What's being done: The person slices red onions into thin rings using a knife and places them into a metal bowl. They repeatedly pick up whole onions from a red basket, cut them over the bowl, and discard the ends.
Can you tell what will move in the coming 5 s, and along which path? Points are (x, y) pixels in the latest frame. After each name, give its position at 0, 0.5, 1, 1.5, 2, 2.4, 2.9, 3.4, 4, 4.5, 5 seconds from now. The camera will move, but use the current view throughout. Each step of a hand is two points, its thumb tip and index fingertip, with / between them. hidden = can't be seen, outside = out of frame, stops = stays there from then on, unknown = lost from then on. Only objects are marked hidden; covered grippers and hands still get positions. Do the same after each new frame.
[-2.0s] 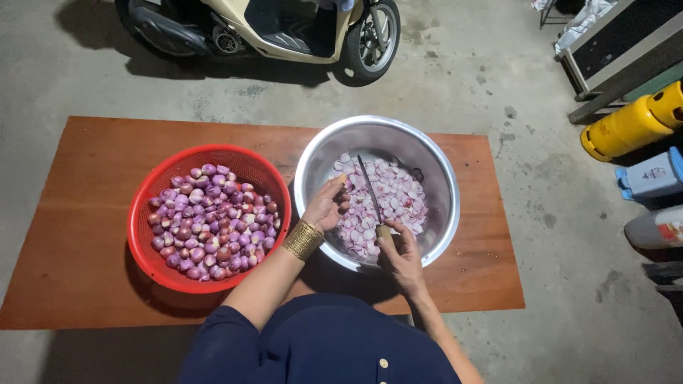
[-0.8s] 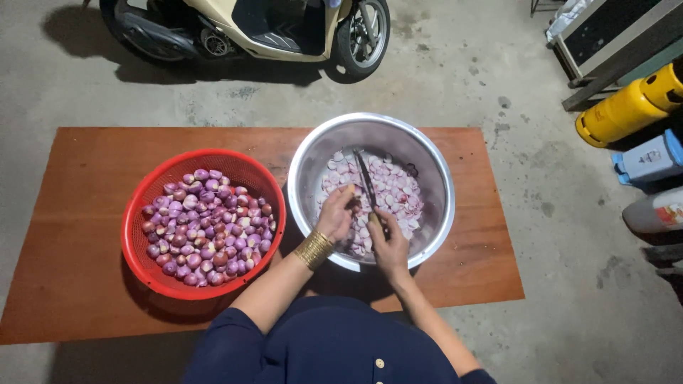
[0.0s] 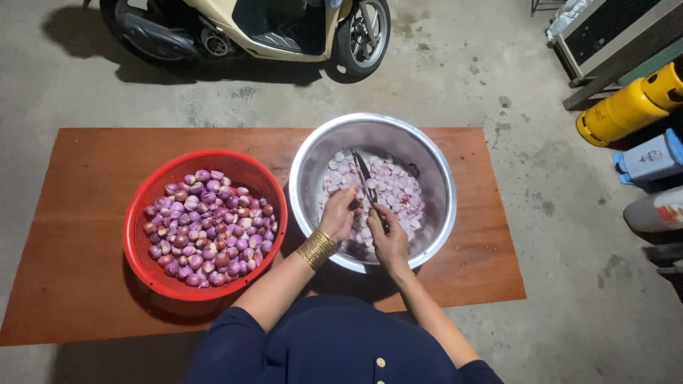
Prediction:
knife with dark blade and wooden handle: (369, 192) (370, 192) (369, 195) (368, 193) (370, 196) (362, 208) (370, 197) (369, 196) (364, 193) (366, 193) (364, 203)
small peeled red onion: (356, 197) (356, 195) (356, 192) (356, 194) (357, 192) (344, 188) (349, 191) (354, 183) (349, 186) (356, 190) (345, 183)
left hand: (355, 190)/(357, 189) (354, 185)/(355, 184) (355, 182)/(357, 184) (354, 183)/(357, 186) (359, 182)/(362, 181) (346, 178)/(351, 179) (348, 184)/(351, 185) (355, 176)/(353, 179) (348, 180)/(346, 180) (356, 186)/(356, 185) (346, 179)/(346, 176)
right hand: (371, 218)/(376, 203) (370, 219)/(376, 204) (369, 220)/(373, 206) (371, 218)/(376, 204) (372, 223)/(377, 208) (365, 237)/(369, 220) (378, 217)/(382, 209) (377, 221)/(380, 211) (373, 220)/(378, 206) (374, 219)/(379, 204) (369, 231)/(375, 214)

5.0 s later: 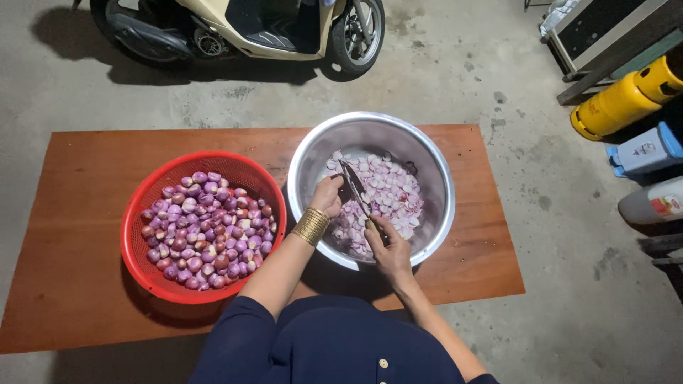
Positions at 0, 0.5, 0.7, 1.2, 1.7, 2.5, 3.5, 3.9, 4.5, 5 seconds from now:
knife with dark blade and wooden handle: (363, 203) (362, 199) (369, 195) (407, 194) (409, 201) (375, 194) (372, 192) (374, 194) (370, 201) (382, 188)
small peeled red onion: (344, 182) (347, 185) (345, 190) hidden hidden (362, 183) (361, 191) (362, 191) (350, 182) hidden
left hand: (345, 178)/(344, 176) (354, 183)/(353, 181) (349, 187)/(347, 180) (352, 190)/(355, 190) (365, 187)/(365, 177) (364, 179)/(363, 176) (365, 193)/(360, 184) (365, 192)/(359, 183) (356, 186)/(352, 178) (362, 211)/(362, 188)
right hand: (369, 231)/(374, 214) (368, 227)/(374, 209) (371, 226)/(375, 208) (410, 217)/(420, 203) (408, 222)/(414, 210) (381, 222)/(386, 208) (377, 221)/(383, 205) (380, 222)/(387, 205) (377, 231)/(384, 212) (393, 227)/(394, 200)

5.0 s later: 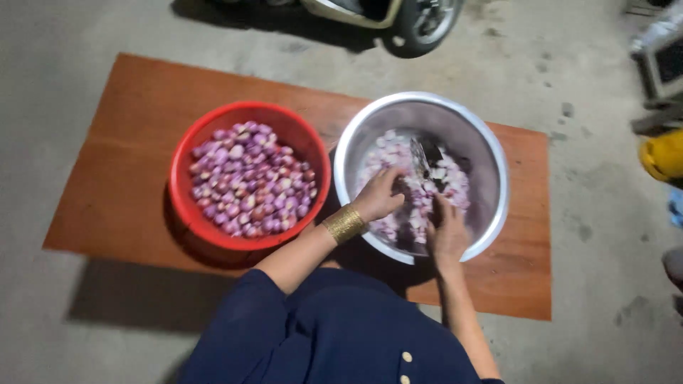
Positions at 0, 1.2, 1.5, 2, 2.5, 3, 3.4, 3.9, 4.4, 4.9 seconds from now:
knife with dark blade and wooden handle: (426, 178) (419, 198) (424, 190) (421, 185) (418, 184) (404, 194) stops
small peeled red onion: hidden (371, 159) (389, 160) (401, 174) (399, 175) (382, 164) stops
left hand: (401, 197)/(405, 174) (377, 166)/(376, 148) (391, 155)/(388, 151) (406, 169)/(402, 168) (401, 166)/(398, 167) (380, 157)/(383, 156) (375, 157)/(378, 156) (378, 159)/(381, 158) stops
right hand: (428, 221)/(436, 194) (433, 222)/(426, 211) (429, 221)/(431, 206) (419, 214)/(428, 199) (418, 213)/(426, 200) (407, 224)/(415, 208) (405, 222)/(413, 208) (403, 221)/(411, 206) stops

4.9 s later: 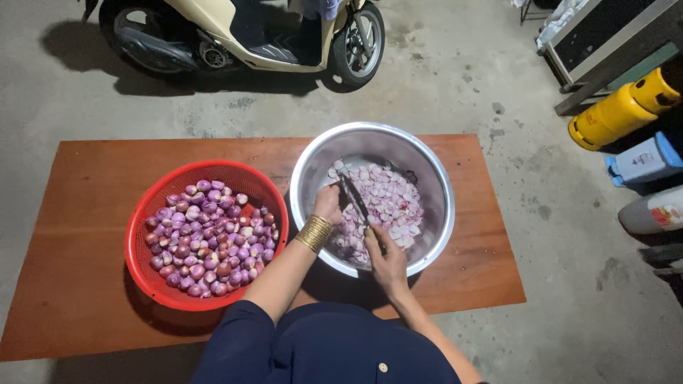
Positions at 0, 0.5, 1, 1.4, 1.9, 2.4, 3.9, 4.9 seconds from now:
knife with dark blade and wooden handle: (362, 212) (363, 213) (372, 202) (367, 204) (364, 207) (366, 202) (359, 208) (356, 213)
left hand: (339, 188)/(341, 188) (341, 187)/(341, 186) (343, 184)/(341, 183) (348, 180)/(348, 180) (342, 187)/(345, 187) (356, 190)/(358, 191) (344, 191)/(339, 183) (340, 194)/(335, 189)
right hand: (368, 238)/(371, 222) (369, 239)/(373, 225) (382, 227)/(385, 214) (378, 230)/(382, 217) (373, 233)/(378, 217) (375, 229)/(381, 213) (370, 234)/(374, 218) (368, 235)/(370, 220)

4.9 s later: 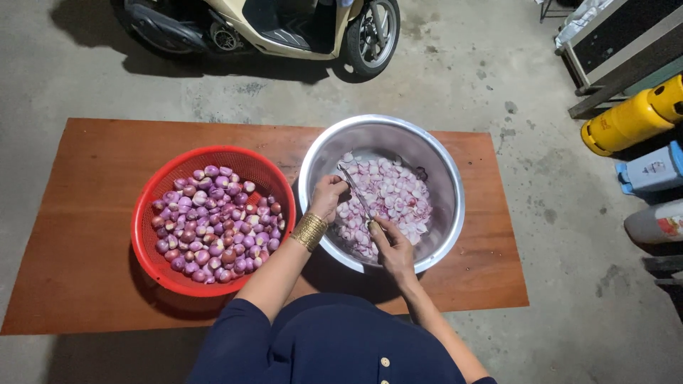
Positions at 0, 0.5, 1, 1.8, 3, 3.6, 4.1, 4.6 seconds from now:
knife with dark blade and wooden handle: (364, 206) (382, 198) (389, 204) (380, 208) (387, 217) (374, 208) (377, 216) (371, 216)
small peeled red onion: hidden hidden hidden hidden (261, 178) (352, 187) (357, 189) (347, 188)
left hand: (348, 185)/(342, 180) (360, 200)/(360, 190) (392, 221)/(390, 203) (375, 224)/(373, 202) (265, 183)/(266, 165) (355, 182)/(354, 181) (360, 184)/(360, 181) (349, 180)/(352, 181)
right hand: (374, 229)/(378, 214) (386, 226)/(392, 202) (403, 236)/(422, 208) (395, 239)/(420, 208) (403, 240)/(397, 229) (378, 242)/(386, 222) (383, 246)/(387, 231) (377, 242)/(380, 229)

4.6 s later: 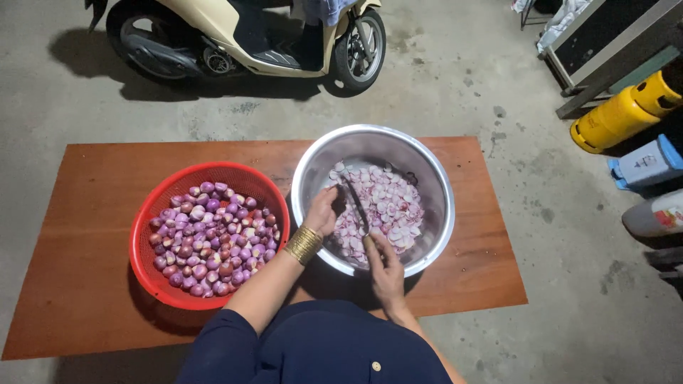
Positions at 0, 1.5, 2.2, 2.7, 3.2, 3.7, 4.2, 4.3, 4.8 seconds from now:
knife with dark blade and wooden handle: (363, 219) (367, 202) (362, 204) (363, 203) (361, 212) (363, 210) (368, 204) (370, 204) (363, 213)
small peeled red onion: (338, 194) (352, 201) (349, 202) (350, 201) (344, 193) (345, 193) (352, 201) (354, 203) (342, 196)
left hand: (340, 186)/(343, 187) (350, 192)/(350, 193) (348, 192)/(352, 195) (349, 194)/(353, 199) (344, 186)/(344, 187) (347, 187)/(349, 189) (355, 192)/(355, 190) (357, 195)/(357, 195) (340, 192)/(341, 191)
right hand: (370, 244)/(372, 231) (374, 225)/(374, 215) (369, 225)/(372, 215) (371, 224)/(372, 216) (370, 236)/(373, 226) (373, 235)/(375, 224) (374, 226)/(375, 216) (376, 223)/(378, 214) (370, 238)/(372, 226)

